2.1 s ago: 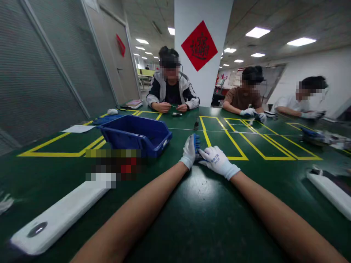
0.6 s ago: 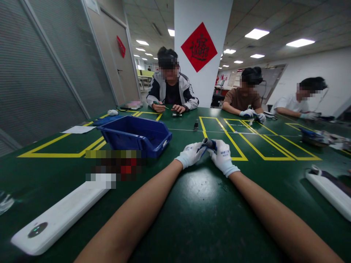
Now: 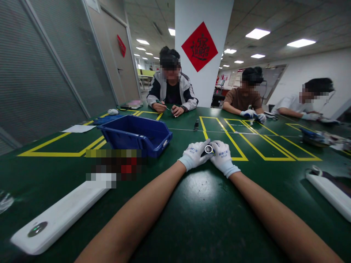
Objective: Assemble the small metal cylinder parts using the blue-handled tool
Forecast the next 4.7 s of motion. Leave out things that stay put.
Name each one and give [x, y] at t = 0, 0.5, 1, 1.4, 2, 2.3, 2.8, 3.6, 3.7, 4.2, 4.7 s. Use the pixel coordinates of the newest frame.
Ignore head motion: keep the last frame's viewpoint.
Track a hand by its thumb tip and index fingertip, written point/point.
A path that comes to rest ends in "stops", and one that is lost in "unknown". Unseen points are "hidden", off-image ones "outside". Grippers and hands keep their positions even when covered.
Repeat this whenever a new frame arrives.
black and silver cylinder assembly: [209, 149] [208, 149] [204, 149] [201, 146] [204, 139] [203, 132] [198, 123] [202, 121] [204, 116] stops
left hand: [211, 156]/[211, 140] [212, 155]/[213, 141] [206, 155]/[203, 135] [201, 154]/[201, 137] [201, 147]/[196, 139] [201, 143]/[195, 135] [199, 130]/[195, 126] [200, 124]/[200, 121] [200, 123]/[200, 119] [200, 125]/[196, 117] unknown
right hand: [211, 153]/[210, 146] [212, 151]/[210, 140] [207, 157]/[204, 140] [203, 160]/[200, 145] [203, 147]/[199, 139] [200, 139]/[199, 133] [198, 129]/[197, 124] [201, 127]/[198, 120] [198, 128]/[198, 120] stops

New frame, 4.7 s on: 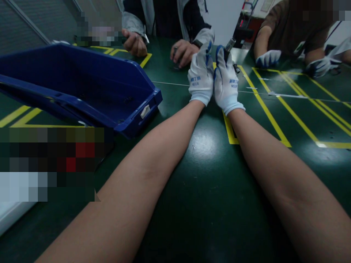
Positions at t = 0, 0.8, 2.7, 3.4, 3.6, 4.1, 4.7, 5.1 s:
black and silver cylinder assembly: [228, 50] [219, 59] [207, 70] [275, 95] [305, 124] [223, 145] [185, 158] [187, 151]
right hand: [207, 87]/[211, 66] [215, 77]/[218, 54] [198, 76]/[203, 70] [269, 95]/[269, 97] [292, 122]/[293, 123] [215, 148]/[216, 146] [168, 173]/[174, 155] [169, 168]/[178, 146]

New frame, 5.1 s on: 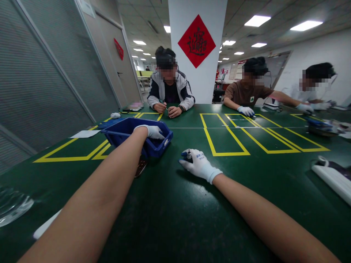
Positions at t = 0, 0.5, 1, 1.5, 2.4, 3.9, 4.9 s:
black and silver cylinder assembly: [188, 156] [190, 154] [196, 149] [204, 139] [207, 144] [205, 148] [204, 147]
left hand: [164, 141]/[161, 138] [162, 143]/[159, 141] [164, 140]/[161, 138] [174, 119]/[170, 117] [199, 144]/[193, 144] [203, 142]/[197, 143] [198, 142]/[203, 144]
right hand: [181, 162]/[184, 155] [182, 159]/[186, 149] [190, 149]/[194, 150] [199, 136]/[200, 130] [202, 142]/[202, 145] [201, 148]/[201, 147] [200, 148]/[200, 147]

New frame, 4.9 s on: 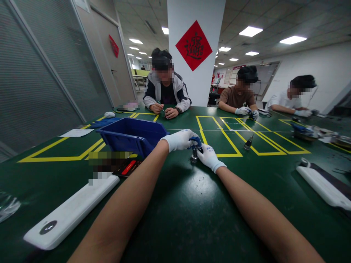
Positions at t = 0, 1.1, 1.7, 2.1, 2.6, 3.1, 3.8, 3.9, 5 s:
left hand: [194, 144]/[199, 146] [197, 151]/[199, 144] [197, 152]/[197, 145] [197, 152]/[196, 143] [195, 147]/[192, 143] [190, 144]/[193, 143] [196, 141]/[194, 145] stops

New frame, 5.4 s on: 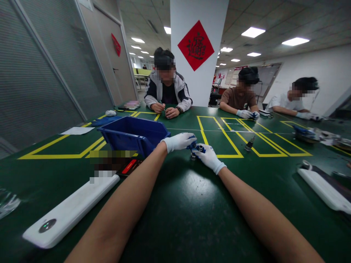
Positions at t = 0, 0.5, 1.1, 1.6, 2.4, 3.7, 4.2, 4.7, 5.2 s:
left hand: [197, 139]/[194, 143] [192, 124]/[194, 131] [196, 143]/[192, 143] [195, 147]/[191, 147] [196, 161]/[193, 150] stops
right hand: [193, 151]/[192, 149] [191, 150]/[191, 151] [190, 151]/[189, 151] [200, 145]/[199, 144] [201, 141]/[198, 137] [191, 147]/[191, 146] [194, 144]/[192, 146] stops

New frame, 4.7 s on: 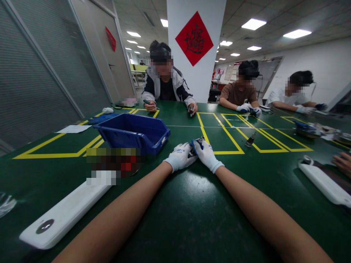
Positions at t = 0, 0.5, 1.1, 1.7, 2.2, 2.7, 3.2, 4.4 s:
black and silver cylinder assembly: [198, 144] [198, 144] [198, 143] [193, 144] [191, 146] [192, 140] [189, 129] [192, 119]
left hand: [198, 156]/[195, 146] [196, 156]/[195, 146] [197, 156]/[195, 146] [195, 158]/[190, 142] [194, 160]/[190, 144] [194, 151]/[190, 138] [191, 137]/[186, 129] [192, 124]/[189, 122]
right hand: [195, 141]/[193, 146] [195, 141]/[192, 144] [195, 142]/[189, 142] [190, 146]/[190, 143] [187, 150]/[190, 144] [187, 143]/[194, 135] [184, 129]/[193, 127] [189, 118]/[190, 119]

